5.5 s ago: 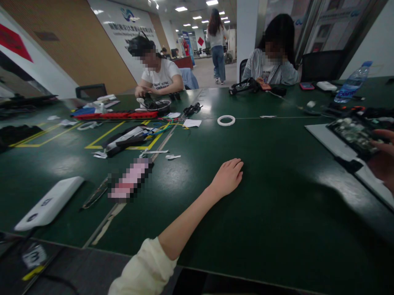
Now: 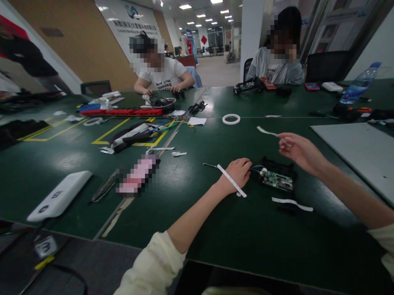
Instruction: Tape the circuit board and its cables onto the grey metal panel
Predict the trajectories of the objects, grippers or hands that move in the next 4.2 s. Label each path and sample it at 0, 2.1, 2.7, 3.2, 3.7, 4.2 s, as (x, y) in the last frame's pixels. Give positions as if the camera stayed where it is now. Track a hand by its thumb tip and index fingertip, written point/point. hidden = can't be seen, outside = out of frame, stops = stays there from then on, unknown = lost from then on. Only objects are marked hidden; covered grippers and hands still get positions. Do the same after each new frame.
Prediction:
green circuit board in black bracket with cables: (276, 179) (276, 179) (272, 184) (271, 191) (271, 199) (265, 184)
grey metal panel: (368, 157) hidden (336, 167) (325, 167) (316, 166) (311, 165)
white tape strip: (268, 133) (244, 169) (247, 171) (248, 172) (248, 178) (237, 171)
white tape strip: (292, 202) (292, 202) (282, 209) (278, 218) (281, 231) (279, 212)
left hand: (249, 173)/(254, 166) (264, 186)/(264, 154) (264, 194)/(270, 162) (264, 200)/(275, 166) (263, 211)/(274, 174) (259, 198)/(261, 161)

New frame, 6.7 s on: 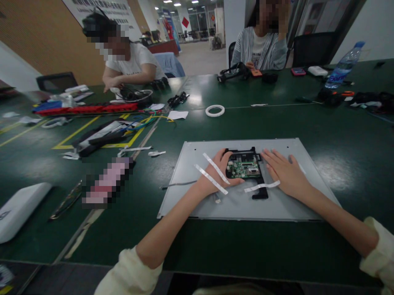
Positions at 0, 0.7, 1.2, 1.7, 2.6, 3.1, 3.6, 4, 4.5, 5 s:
left hand: (243, 183)/(234, 153) (234, 192)/(232, 152) (235, 191)/(231, 151) (235, 190)/(232, 151) (234, 189)/(233, 154) (234, 179)/(240, 163) stops
right hand: (270, 167)/(262, 155) (270, 168)/(262, 155) (271, 167)/(263, 155) (271, 167)/(263, 154) (280, 158)/(271, 153) (261, 163)/(254, 161) (265, 170)/(263, 173) (265, 170)/(262, 173) (264, 182)/(265, 184) (264, 183)/(268, 184)

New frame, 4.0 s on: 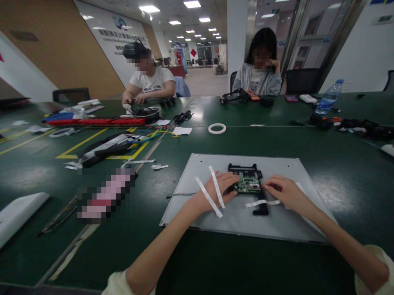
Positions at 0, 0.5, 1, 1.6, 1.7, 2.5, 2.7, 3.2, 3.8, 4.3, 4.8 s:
white tape strip: (209, 197) (209, 197) (209, 198) (207, 198) (207, 197) (217, 213) (218, 213) (219, 214) (229, 213) (232, 215) (233, 215)
white tape strip: (217, 187) (217, 187) (216, 188) (216, 188) (216, 188) (223, 200) (224, 198) (225, 199) (235, 197) (238, 198) (239, 199)
white tape strip: (263, 202) (261, 202) (261, 201) (262, 192) (262, 190) (255, 201) (255, 201) (259, 200) (265, 198) stops
left hand: (235, 194)/(242, 181) (235, 194)/(242, 182) (235, 194)/(242, 181) (234, 195)/(240, 181) (235, 195)/(240, 180) (253, 202)/(251, 208) (250, 200)/(247, 208) (250, 201)/(248, 208) (255, 198)/(250, 204) stops
right hand: (267, 187)/(263, 190) (266, 199)/(266, 201) (266, 201)/(270, 201) (267, 193)/(270, 195) (266, 192)/(269, 194) (257, 202)/(257, 203) (258, 201)/(259, 204) (257, 203)/(255, 206) (270, 200)/(274, 205) (271, 200)/(276, 207) (270, 203)/(273, 209)

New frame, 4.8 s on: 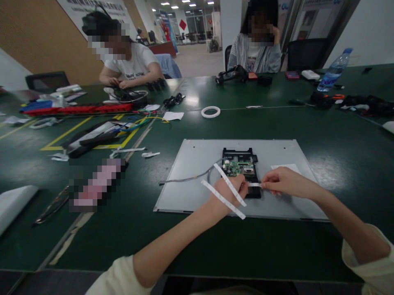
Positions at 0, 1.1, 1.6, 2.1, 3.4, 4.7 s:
white tape strip: (230, 184) (231, 185) (233, 184) (231, 180) (229, 182) (256, 156)
left hand: (246, 185)/(242, 187) (247, 185)/(243, 187) (249, 186)/(242, 187) (248, 186)/(242, 187) (242, 186)/(239, 181) (238, 178)/(238, 176)
right hand: (262, 187)/(264, 192) (263, 183)/(266, 188) (263, 184)/(269, 190) (269, 187)/(273, 188) (253, 201)/(240, 194) (260, 161)/(257, 161)

